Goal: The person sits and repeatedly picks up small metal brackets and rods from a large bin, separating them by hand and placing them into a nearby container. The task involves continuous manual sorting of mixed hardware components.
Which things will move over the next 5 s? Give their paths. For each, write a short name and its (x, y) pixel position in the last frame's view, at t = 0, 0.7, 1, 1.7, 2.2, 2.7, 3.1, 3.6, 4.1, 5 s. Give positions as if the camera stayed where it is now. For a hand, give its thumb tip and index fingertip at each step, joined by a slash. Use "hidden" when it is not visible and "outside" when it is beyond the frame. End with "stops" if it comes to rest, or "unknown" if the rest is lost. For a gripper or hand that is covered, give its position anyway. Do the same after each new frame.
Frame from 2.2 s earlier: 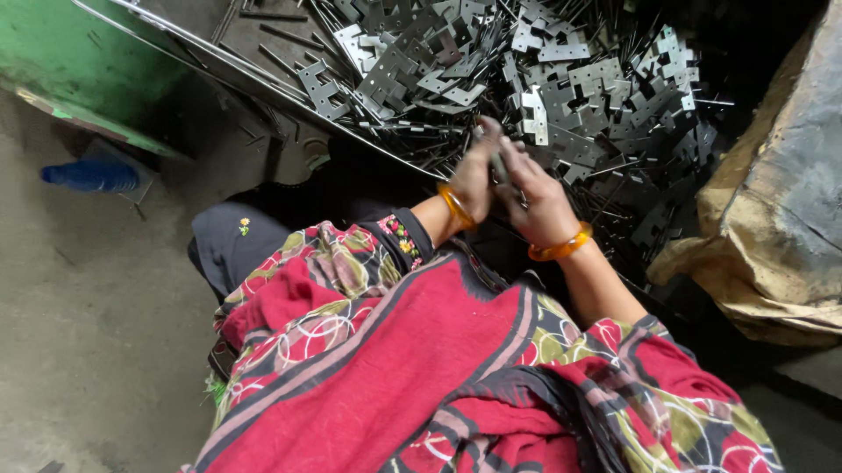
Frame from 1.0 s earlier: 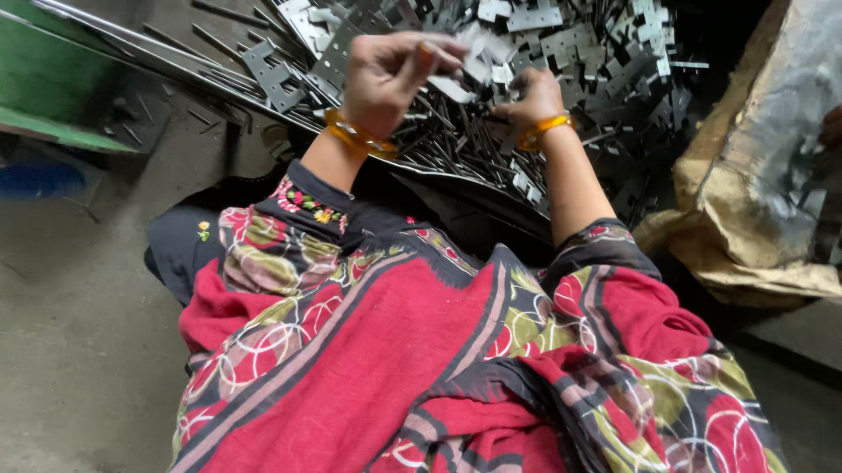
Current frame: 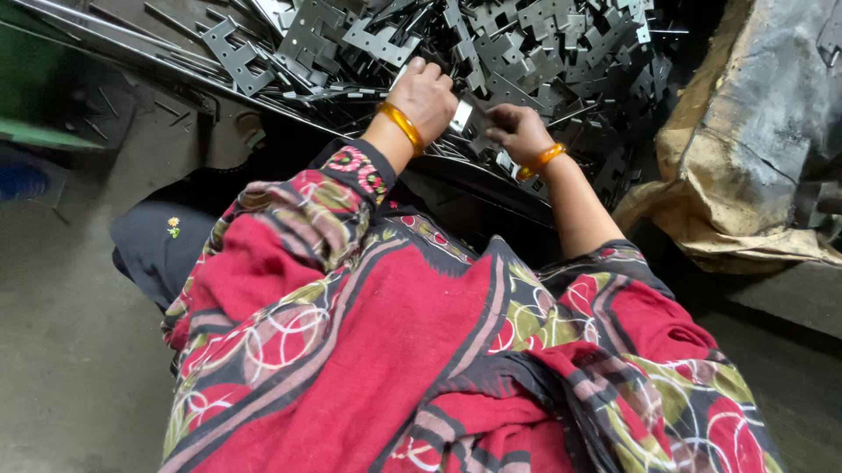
notched steel hinge plate: (459, 116) (289, 62) (423, 134) outside (795, 152) (795, 152) hidden hidden hidden hidden
notched steel hinge plate: (484, 125) (484, 117) (518, 105) outside (795, 152) (795, 152) hidden hidden hidden hidden
notched steel hinge plate: hidden hidden hidden hidden (429, 14) (444, 89) (422, 77) (421, 96) (416, 98) (373, 73)
notched steel hinge plate: hidden hidden hidden hidden (523, 93) (541, 86) (491, 108) (500, 102) (518, 108) (554, 73)
left hand: (441, 105)/(438, 105) (302, 20)/outside (399, 70)/(442, 75) (433, 104)/(431, 105) outside (430, 101)/(460, 51) (429, 78)/(429, 54) (414, 98)/(422, 83) (420, 99)/(424, 78) (378, 40)/(402, 35)
right hand: (488, 134)/(485, 117) (492, 148)/(489, 110) (514, 125)/(519, 88) (811, 116)/outside (516, 116)/(534, 89) (551, 90)/(558, 69) (498, 114)/(492, 103) (489, 136)/(503, 115) (519, 125)/(521, 104) (540, 99)/(544, 76)

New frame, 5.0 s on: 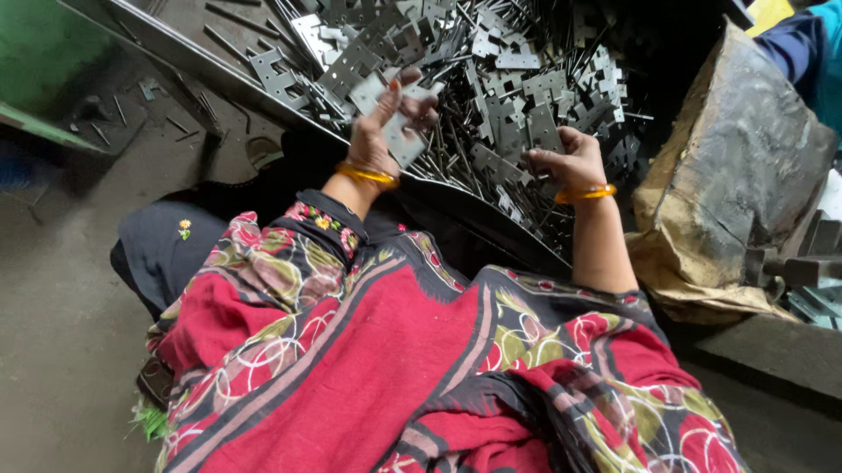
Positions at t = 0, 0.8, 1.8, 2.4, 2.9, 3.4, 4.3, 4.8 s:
notched steel hinge plate: (391, 116) (750, 153) (729, 208) hidden hidden hidden hidden hidden
notched steel hinge plate: (543, 135) (750, 153) (729, 208) hidden hidden hidden hidden hidden
notched steel hinge plate: hidden hidden hidden hidden (382, 119) (429, 155) (745, 197) (730, 212)
notched steel hinge plate: hidden hidden (506, 125) (525, 147) (489, 144) (437, 146) (745, 197) (730, 212)
shiny notched steel hinge plate: (414, 85) (414, 85) (414, 85) (414, 85) (414, 85) (414, 85) (407, 73) (416, 62)
left hand: (401, 89)/(420, 88) (341, 113)/(338, 110) (406, 116)/(410, 102) (412, 116)/(421, 107) (352, 72)/(369, 66) (398, 102)/(439, 107) (424, 101)/(432, 83) (432, 71)/(432, 76)
right hand: (530, 156)/(534, 137) (730, 183)/(740, 165) (516, 138)/(518, 112) (526, 155)/(532, 134) (484, 160)/(501, 130) (446, 157)/(453, 120) (743, 202)/(779, 176) (495, 151)/(485, 136)

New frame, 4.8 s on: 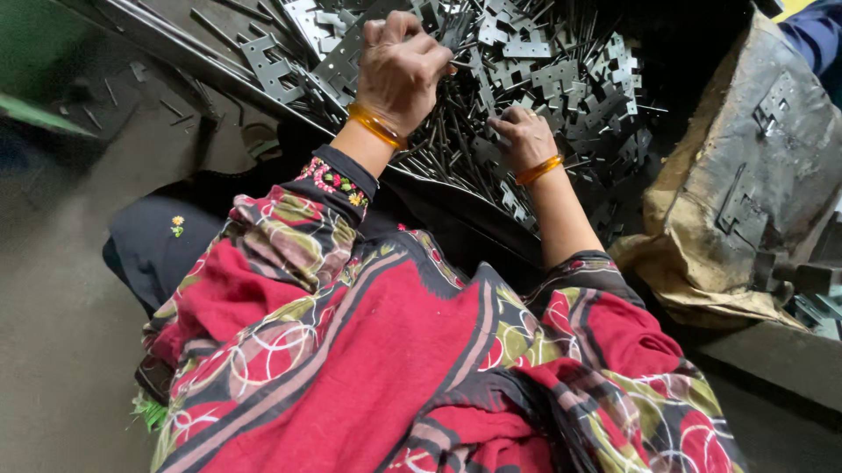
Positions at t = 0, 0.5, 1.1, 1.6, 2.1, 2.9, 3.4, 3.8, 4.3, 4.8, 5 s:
shiny notched steel hinge plate: (424, 46) (436, 52) (430, 94) (359, 83) (467, 165) (736, 200) (736, 200) (736, 200) (736, 200) hidden hidden
notched steel hinge plate: (507, 121) (589, 122) (492, 123) (517, 137) (472, 164) (736, 200) (736, 200) (736, 200) (736, 200) hidden hidden
notched steel hinge plate: hidden hidden hidden hidden hidden hidden hidden hidden (372, 48) (438, 135) (435, 139)
notched steel hinge plate: hidden hidden hidden hidden hidden hidden (511, 138) (481, 140) (536, 135) (542, 143) (519, 118)
left hand: (440, 55)/(440, 61) (407, 73)/(398, 35) (426, 99)/(437, 73) (374, 58)/(389, 66) (452, 114)/(482, 135) (419, 102)/(428, 98) (403, 94)/(427, 69) (411, 102)/(417, 97) (402, 88)/(402, 27) (465, 140)/(465, 116) (468, 142)/(467, 119)
right hand: (502, 140)/(491, 124) (604, 127)/(615, 112) (481, 145)/(492, 119) (522, 157)/(524, 140) (479, 186)/(483, 145) (677, 162)/(683, 148) (504, 163)/(507, 148) (477, 168)/(482, 140) (525, 140)/(530, 126) (531, 137)/(521, 124) (520, 153)/(508, 152)

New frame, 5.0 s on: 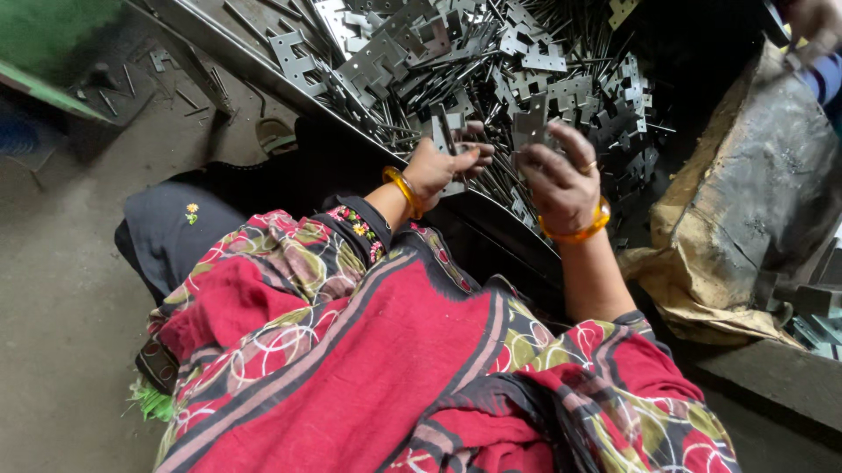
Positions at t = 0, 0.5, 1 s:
notched steel hinge plate: (446, 147) (489, 177) hidden
notched steel hinge plate: (531, 131) (497, 181) hidden
left hand: (478, 152)/(478, 130) (504, 152)/(507, 152) (448, 158)/(434, 117)
right hand: (531, 165)/(520, 163) (504, 194)/(509, 155) (792, 221)/(835, 197)

